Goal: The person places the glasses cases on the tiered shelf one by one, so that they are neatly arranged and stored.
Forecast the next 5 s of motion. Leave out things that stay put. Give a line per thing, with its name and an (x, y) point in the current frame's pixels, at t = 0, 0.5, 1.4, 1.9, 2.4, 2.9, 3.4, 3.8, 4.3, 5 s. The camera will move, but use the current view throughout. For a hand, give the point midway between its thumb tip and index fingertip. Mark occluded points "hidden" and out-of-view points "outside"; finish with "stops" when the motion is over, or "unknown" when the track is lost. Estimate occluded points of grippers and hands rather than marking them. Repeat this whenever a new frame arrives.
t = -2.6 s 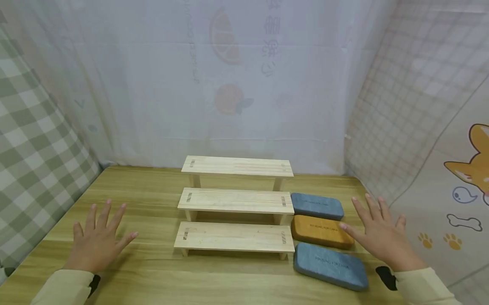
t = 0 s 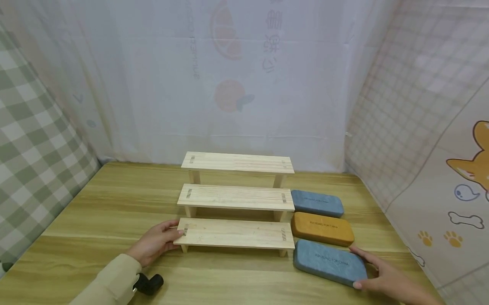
blue glasses case: (330, 263) (330, 262) (340, 248) (334, 217) (315, 186) (286, 166) (261, 161) (251, 158) (249, 158) (247, 158)
right hand: (359, 265) (355, 267) (370, 252) (362, 221) (341, 187) (309, 166) (284, 160) (273, 155) (270, 155) (268, 154)

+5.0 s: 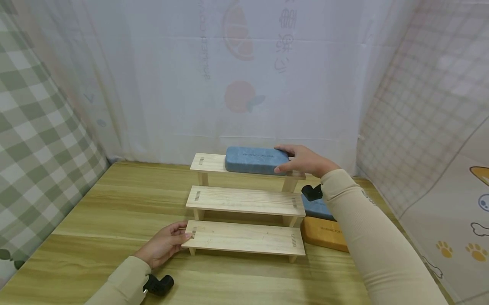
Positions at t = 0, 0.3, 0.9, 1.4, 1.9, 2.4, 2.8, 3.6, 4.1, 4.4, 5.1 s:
orange glasses case: (329, 233) (329, 233) (329, 233) (329, 233) (329, 233) (329, 233) (337, 235) (339, 236) (342, 235) (346, 230) (349, 217)
right hand: (279, 157) (290, 150) (344, 174) (363, 203) (373, 221) (366, 235) (363, 236) (360, 237) (364, 236) (369, 233) (374, 221)

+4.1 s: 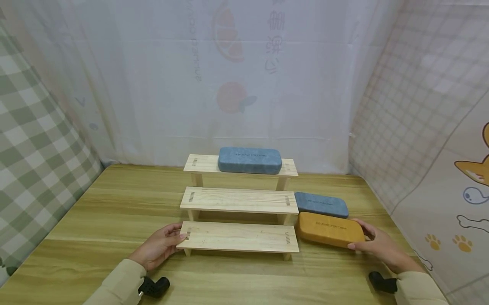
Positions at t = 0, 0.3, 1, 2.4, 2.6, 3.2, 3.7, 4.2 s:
orange glasses case: (331, 230) (334, 224) (335, 212) (293, 200) (286, 198) (267, 196) (256, 195) (250, 194)
right hand: (356, 231) (361, 229) (365, 217) (318, 204) (311, 202) (293, 197) (281, 195) (275, 193)

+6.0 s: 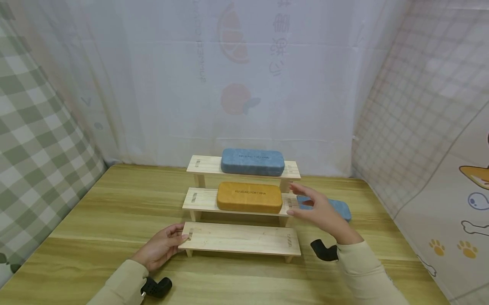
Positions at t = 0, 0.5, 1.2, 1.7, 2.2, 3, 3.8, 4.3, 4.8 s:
blue glasses case: (334, 209) (334, 209) (334, 209) (334, 209) (326, 203) (325, 202) (330, 204) (338, 205) (345, 209)
right hand: (294, 197) (326, 195) (345, 199) (346, 202) (347, 208) (346, 212) (354, 214) (365, 212) (373, 218)

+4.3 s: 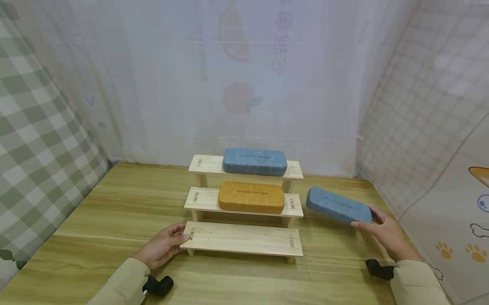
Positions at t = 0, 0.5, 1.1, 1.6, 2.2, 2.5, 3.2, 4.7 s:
blue glasses case: (339, 208) (346, 211) (342, 223) (326, 233) (295, 236) (280, 236) (258, 234) (250, 235)
right hand: (369, 214) (377, 219) (375, 230) (358, 237) (325, 239) (309, 238) (286, 236) (276, 238)

